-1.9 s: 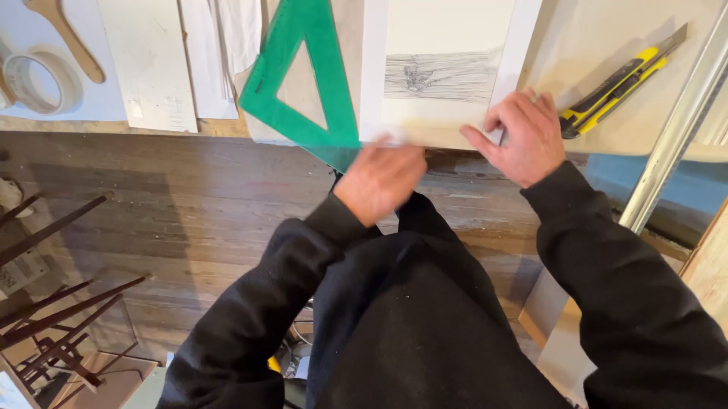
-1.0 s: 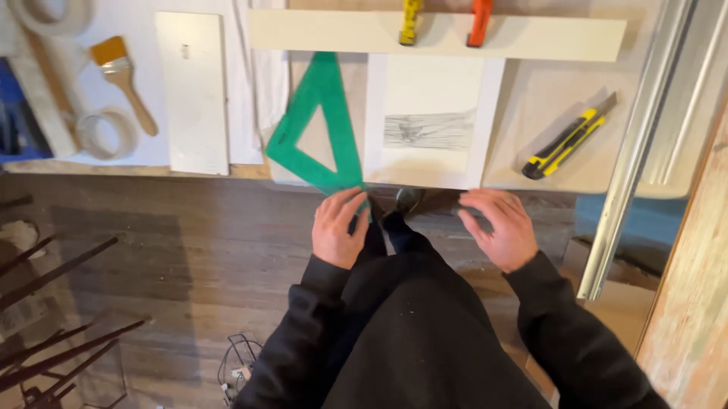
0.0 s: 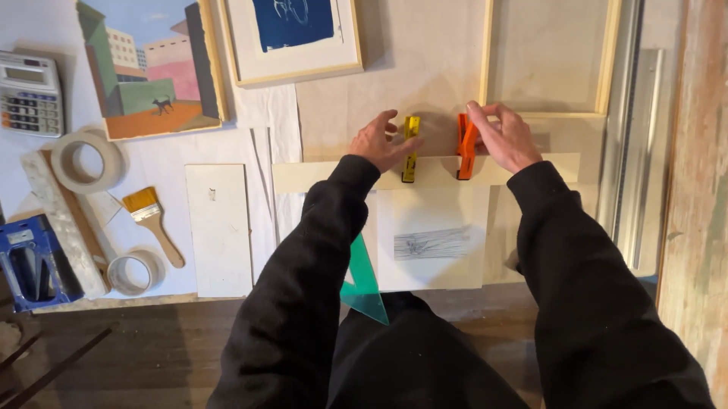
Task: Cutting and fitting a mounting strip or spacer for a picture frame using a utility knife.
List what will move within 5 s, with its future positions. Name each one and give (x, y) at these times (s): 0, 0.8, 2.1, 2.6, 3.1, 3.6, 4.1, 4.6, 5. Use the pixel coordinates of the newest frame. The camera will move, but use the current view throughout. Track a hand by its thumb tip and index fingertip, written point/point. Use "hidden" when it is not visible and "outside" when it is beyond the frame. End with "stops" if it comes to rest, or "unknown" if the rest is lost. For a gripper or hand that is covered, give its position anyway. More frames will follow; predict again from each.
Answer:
matted pencil drawing: (432, 231) (432, 231) (430, 243) (419, 252) (418, 263) (438, 266) (473, 265) (469, 264) (476, 272)
orange spring clamp: (466, 145) (466, 145) (464, 158) (455, 161) (516, 119) (702, 158) outside stops
yellow spring clamp: (411, 148) (411, 148) (411, 148) (399, 159) (404, 170) (437, 165) (511, 167) (511, 170) (628, 142)
long cream board strip: (430, 172) (430, 172) (418, 184) (406, 185) (396, 196) (439, 194) (460, 191) (451, 191) (468, 202)
left hand: (420, 141)/(393, 115) (353, 260)/(321, 239) (379, 209)/(385, 203) (358, 216)/(360, 204) (358, 222)/(360, 209) (377, 214)/(379, 202) (414, 212)/(420, 199) (422, 204)/(425, 208) (432, 207)/(435, 212)
right hand: (465, 105)/(477, 116) (488, 120)/(501, 125) (466, 121)/(471, 138) (448, 117)/(447, 132) (535, 73)/(525, 88) (682, 150)/outside (537, 129)/(523, 131) (520, 129)/(501, 142) (634, 109)/(620, 112)

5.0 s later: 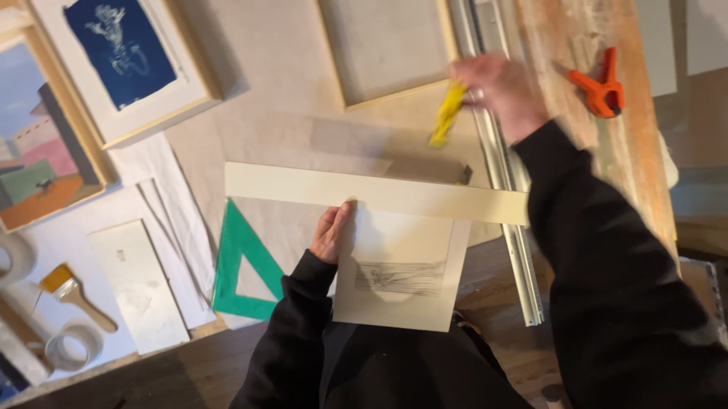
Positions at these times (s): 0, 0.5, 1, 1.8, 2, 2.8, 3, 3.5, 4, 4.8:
matted pencil drawing: (400, 261) (397, 267) (408, 252) (412, 200) (412, 178) (403, 162) (392, 177) (357, 245) (496, 167) (496, 168)
yellow spring clamp: (449, 110) (568, 6) (556, 21) stops
long cream board strip: (381, 193) (383, 205) (376, 181) (574, 99) (573, 90) (621, 158) stops
green set square: (245, 270) (245, 270) (245, 270) (245, 270) (245, 270) (245, 270) (245, 270) (245, 270) (264, 254) (197, 278)
left hand: (344, 210)/(353, 212) (332, 218)/(342, 222) (334, 197)/(344, 210) (322, 190)/(342, 166) (298, 165)/(323, 144) (234, 166)/(270, 141) (246, 186)/(273, 166) (308, 301)/(310, 277) (303, 300)/(303, 306) (249, 327)/(239, 311)
right hand: (456, 70)/(457, 72) (534, 19)/outside (526, 239)/(530, 192) (597, 237)/(636, 215) (592, 233)/(635, 209) (537, 203)/(510, 183) (509, 210)/(495, 194) (437, 265)/(429, 253) (558, 229)/(557, 212) (559, 230)/(557, 212)

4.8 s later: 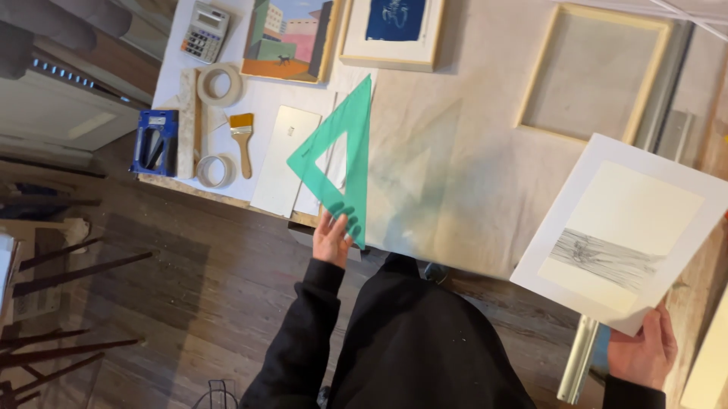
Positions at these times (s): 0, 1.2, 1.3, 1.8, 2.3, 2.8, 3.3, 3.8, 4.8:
matted pencil drawing: (620, 233) (600, 278) (610, 274) (682, 263) outside outside (403, 19) (402, 20) (407, 64)
green set square: (337, 159) (471, 45) (465, 44) (465, 37) (469, 43) (485, 52) stops
left hand: (342, 218)/(340, 204) (456, 99)/(456, 90) (452, 100)/(451, 90) (444, 90)/(439, 83) (460, 96)/(437, 99) (478, 162)/(480, 136) (475, 147)/(472, 119) (473, 146)/(472, 119) (516, 115)/(508, 89)
right hand: (650, 316)/(657, 300) (596, 330)/(604, 311) (607, 328)/(615, 309) (722, 331)/(727, 316) outside (681, 4)/outside (464, 5)/outside outside (619, 105)/(639, 92)

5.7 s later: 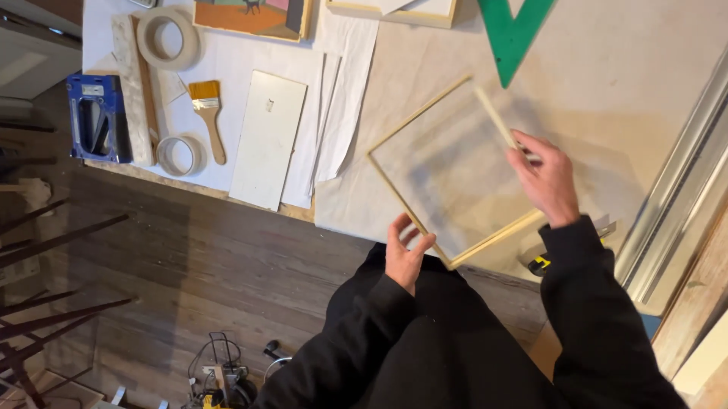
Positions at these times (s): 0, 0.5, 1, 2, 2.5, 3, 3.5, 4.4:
empty wooden picture frame: (457, 173) (426, 192) (417, 182) (427, 181) stops
thin white spacer strip: (326, 127) (326, 127) (326, 127) (307, 136) (437, 249) (484, 295) (486, 288) (480, 298)
left hand: (434, 236)/(405, 214) (438, 246)/(414, 237) (431, 245)/(412, 233) (298, 188)/(296, 182) (356, 251)/(364, 244) (363, 276)/(369, 271) (356, 282)/(355, 266) (342, 292)/(332, 280)
right hand: (508, 154)/(512, 134) (435, 150)/(435, 136) (426, 144)/(426, 125) (506, 255)/(507, 241) (506, 239)/(512, 216) (542, 295)/(572, 266) (597, 308)/(605, 297) (621, 331)/(622, 312)

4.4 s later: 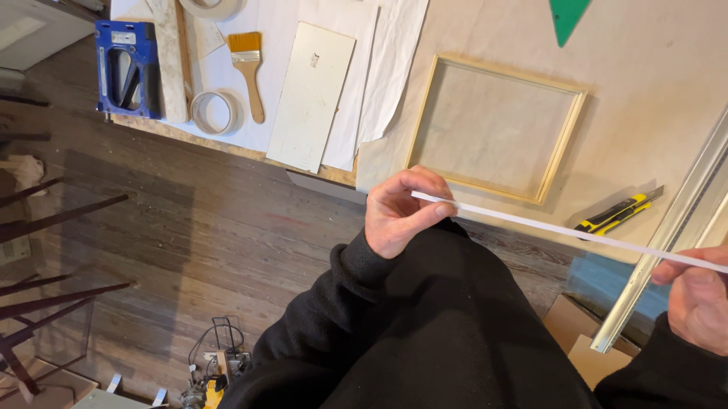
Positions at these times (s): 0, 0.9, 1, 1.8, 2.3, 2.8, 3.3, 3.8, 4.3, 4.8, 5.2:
thin white spacer strip: (571, 233) (556, 224) (549, 221) (482, 207) (520, 184) (506, 173) (501, 173) stops
left hand: (445, 211)/(437, 197) (432, 198)/(422, 177) (430, 195)/(421, 177) (548, 253)/(562, 244) (511, 191)/(531, 171) (505, 176)/(516, 163) (500, 177)/(512, 164) (500, 176)/(513, 164) (497, 173)/(510, 162) (555, 176)/(563, 180) (554, 176)/(557, 184)
right hand: (705, 274)/(706, 256) (658, 264)/(662, 246) (655, 264)/(666, 249) (566, 290)/(569, 273) (598, 211)/(604, 201) (581, 193)/(584, 183) (577, 191)/(581, 181) (579, 188)/(581, 180) (575, 186)/(579, 177) (575, 186)/(575, 180) (587, 190)/(591, 180)

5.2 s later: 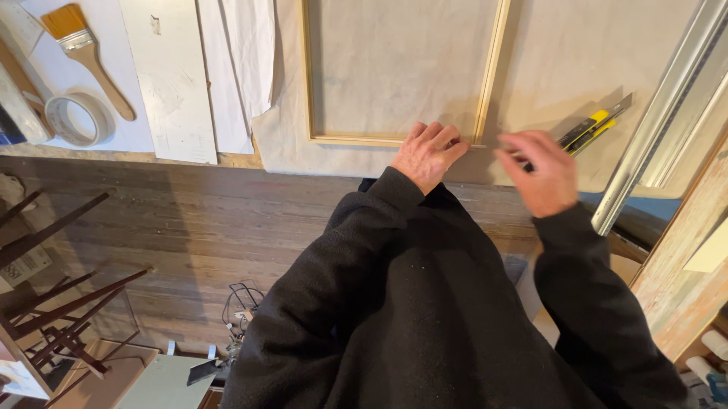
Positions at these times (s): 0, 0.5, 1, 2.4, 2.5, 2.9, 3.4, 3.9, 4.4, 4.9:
yellow and black utility knife: (585, 133) (568, 144) (546, 229) (555, 230) (556, 229) (514, 218) (479, 206) stops
left hand: (457, 140)/(462, 149) (452, 149)/(463, 139) (450, 149)/(464, 140) (449, 147)/(463, 142) (450, 144)/(464, 140) (455, 137)/(464, 145) (455, 137)/(468, 143) stops
right hand: (499, 149)/(500, 137) (582, 152)/(563, 134) (516, 207)/(528, 188) (556, 225)/(568, 205) (555, 222)/(565, 203) (494, 203)/(514, 190) (463, 197)/(476, 177) stops

